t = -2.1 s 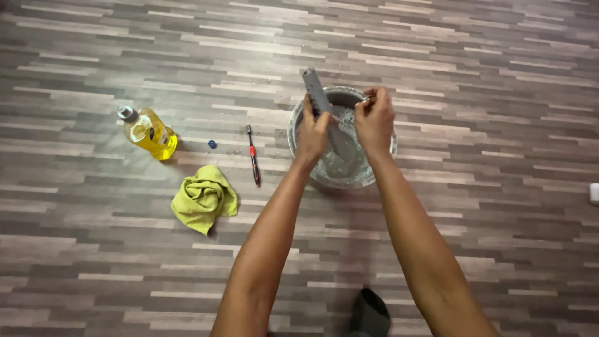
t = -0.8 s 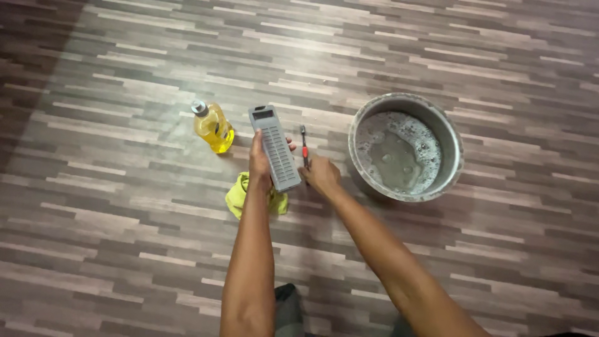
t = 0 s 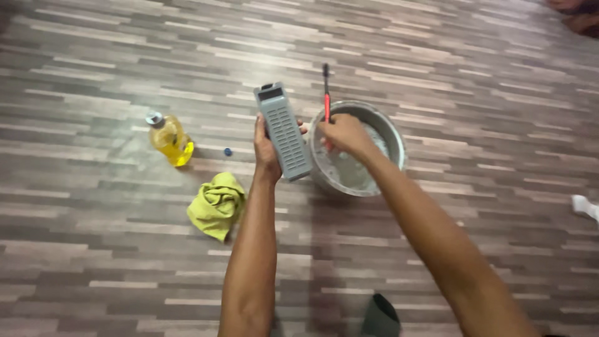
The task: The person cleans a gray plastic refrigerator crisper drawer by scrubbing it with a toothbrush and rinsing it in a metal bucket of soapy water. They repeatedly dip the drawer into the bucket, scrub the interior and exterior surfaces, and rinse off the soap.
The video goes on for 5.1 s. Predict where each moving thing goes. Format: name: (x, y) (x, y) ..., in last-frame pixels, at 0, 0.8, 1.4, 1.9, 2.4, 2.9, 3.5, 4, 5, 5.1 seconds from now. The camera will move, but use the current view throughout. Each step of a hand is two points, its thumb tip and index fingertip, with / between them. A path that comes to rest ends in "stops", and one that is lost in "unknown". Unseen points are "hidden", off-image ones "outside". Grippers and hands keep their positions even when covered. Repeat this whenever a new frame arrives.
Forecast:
gray slotted plastic tray: (284, 132) (357, 117) (358, 125) (377, 98) (385, 102) (385, 103) (381, 111) (378, 107) stops
red and black toothbrush: (328, 105) (462, 120) (448, 145) (471, 130) (461, 114) (450, 101) (439, 99) (447, 103) (444, 99) (442, 100)
left hand: (257, 115)/(290, 114) (334, 96)/(366, 100) (335, 111)/(363, 109) (362, 79)/(372, 80) (375, 77)/(385, 85) (378, 80)/(385, 91) (371, 89)/(380, 94) (367, 89)/(373, 93) (369, 88)/(375, 89) (368, 87)/(375, 89)
right hand: (321, 124)/(325, 133) (415, 127)/(409, 121) (380, 154)/(380, 131) (398, 137)/(403, 111) (401, 136)/(406, 105) (402, 140)/(407, 112) (398, 145)/(401, 122) (394, 149)/(398, 120) (402, 142)/(407, 116) (399, 146)/(404, 116)

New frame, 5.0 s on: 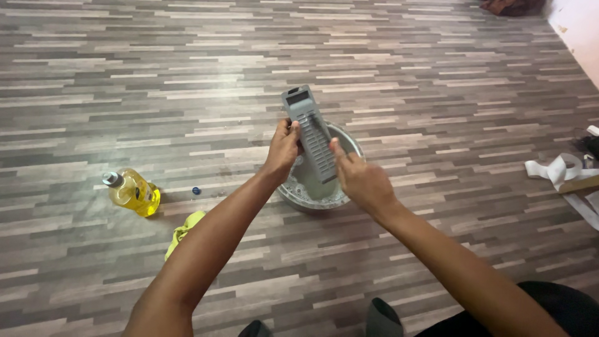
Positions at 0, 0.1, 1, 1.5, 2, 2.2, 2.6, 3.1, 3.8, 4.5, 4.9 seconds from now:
gray slotted plastic tray: (312, 134) (311, 134) (306, 133) (303, 130) (300, 127) (300, 128) (299, 127) (295, 126) (284, 138) (290, 139) (300, 140)
red and black toothbrush: (332, 144) (329, 147) (333, 148) (325, 159) (331, 156) (332, 156) (332, 157) (321, 167) (335, 192) (350, 164) (321, 163)
left hand: (296, 121)/(302, 120) (295, 120)/(302, 119) (290, 119)/(293, 116) (287, 116)/(290, 116) (285, 115)/(287, 114) (283, 116)/(284, 115) (282, 116)/(284, 115) (279, 114)/(281, 113) (269, 125)/(268, 124) (274, 126)/(277, 125) (285, 127)/(287, 127)
right hand: (335, 165)/(333, 141) (333, 169)/(330, 142) (339, 170)/(329, 148) (340, 174)/(328, 154) (334, 177)/(330, 154) (340, 175)/(330, 156) (341, 174)/(330, 154) (330, 181)/(324, 164) (338, 191)/(345, 190) (356, 169)/(355, 170) (333, 183)/(328, 159)

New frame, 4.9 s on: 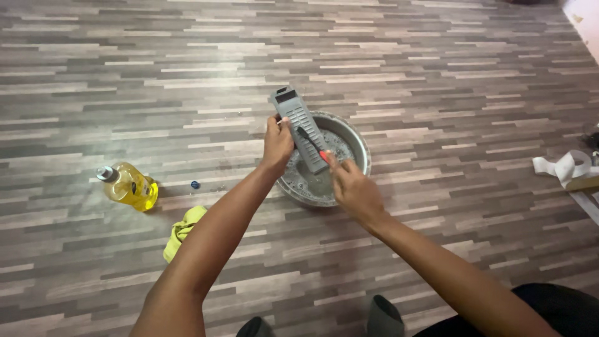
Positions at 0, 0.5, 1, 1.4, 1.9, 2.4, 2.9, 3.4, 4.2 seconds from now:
gray slotted plastic tray: (301, 130) (306, 129) (310, 132) (313, 133) (307, 128) (298, 122) (292, 115) (289, 114) (285, 113)
red and black toothbrush: (324, 154) (325, 152) (325, 147) (335, 139) (334, 142) (325, 150) (322, 158) (326, 155) (327, 156)
left hand: (286, 117)/(288, 117) (291, 115)/(293, 116) (296, 119)/(297, 116) (297, 118)/(299, 116) (290, 115)/(293, 112) (281, 111)/(284, 111) (275, 108)/(275, 106) (271, 105)/(271, 102) (268, 105)/(268, 103)
right hand: (336, 175)/(331, 150) (339, 174)/(332, 149) (338, 170)/(331, 145) (338, 161)/(334, 138) (342, 165)/(336, 138) (340, 170)/(330, 147) (340, 179)/(328, 154) stops

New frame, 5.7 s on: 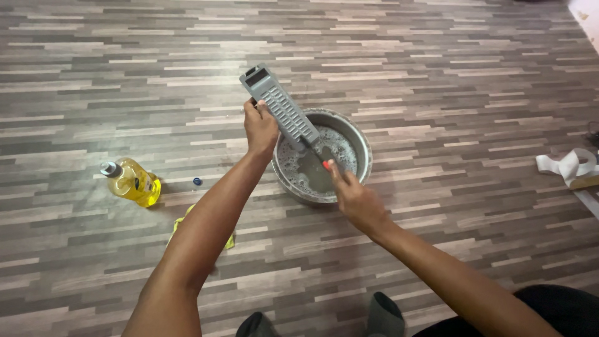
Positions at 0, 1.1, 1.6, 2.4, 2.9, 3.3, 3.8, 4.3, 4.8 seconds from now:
gray slotted plastic tray: (280, 108) (286, 115) (308, 134) (311, 150) (310, 155) (305, 156) (302, 160) (300, 161) (291, 158)
red and black toothbrush: (327, 165) (329, 159) (331, 151) (335, 142) (346, 136) (345, 139) (340, 143) (342, 150) (358, 148)
left hand: (261, 100)/(262, 99) (268, 107)/(270, 104) (293, 122)/(292, 118) (302, 131)/(301, 126) (304, 133)/(305, 129) (298, 134)/(300, 135) (296, 139)/(299, 135) (295, 142)/(296, 138) (285, 137)/(285, 136)
right hand: (340, 187)/(332, 161) (339, 182)/(334, 155) (338, 172)/(334, 146) (342, 160)/(337, 139) (354, 149)/(348, 135) (354, 150)/(349, 135) (355, 158)/(343, 136) (359, 163)/(350, 142) (369, 155)/(361, 152)

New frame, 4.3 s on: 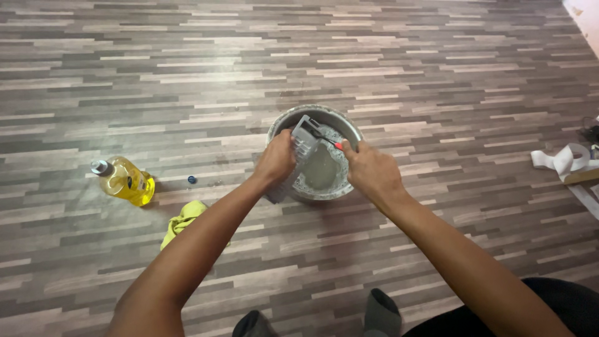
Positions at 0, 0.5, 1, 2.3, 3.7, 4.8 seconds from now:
gray slotted plastic tray: (296, 157) (287, 155) (291, 156) (294, 154) (290, 158) (284, 152)
red and black toothbrush: (339, 146) (355, 144) (344, 181) (333, 145) (341, 140) (346, 131)
left hand: (291, 139)/(292, 135) (281, 134)/(281, 132) (283, 136)/(282, 130) (286, 145)/(289, 128) (282, 143)/(288, 135) (278, 136)/(287, 128)
right hand: (356, 160)/(346, 139) (366, 151)/(357, 148) (353, 182)/(350, 179) (343, 163)/(340, 145) (352, 149)/(349, 144) (361, 138)/(353, 130)

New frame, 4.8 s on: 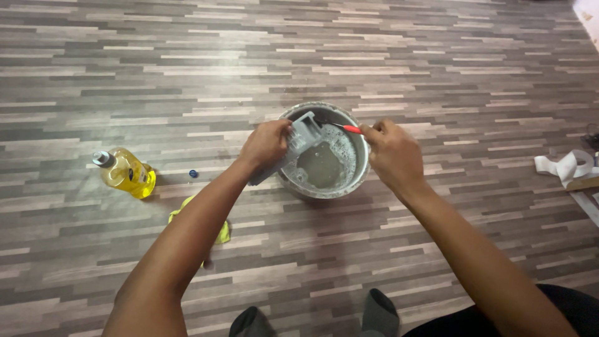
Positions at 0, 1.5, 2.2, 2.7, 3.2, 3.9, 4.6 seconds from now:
gray slotted plastic tray: (288, 149) (294, 149) (312, 159) (307, 152) (301, 154) (290, 152) (296, 154)
red and black toothbrush: (352, 129) (357, 123) (370, 117) (345, 139) (335, 135) (330, 167) (333, 148)
left hand: (282, 133)/(291, 124) (311, 133)/(295, 134) (310, 135)/(321, 154) (292, 130)/(314, 139) (276, 136)/(298, 128) (253, 130)/(279, 119) (262, 132)/(284, 117)
right hand: (367, 137)/(359, 128) (365, 139)/(364, 126) (383, 133)/(371, 120) (354, 158)/(341, 138) (348, 150)/(337, 134) (348, 171)/(329, 161) (349, 151)/(328, 145)

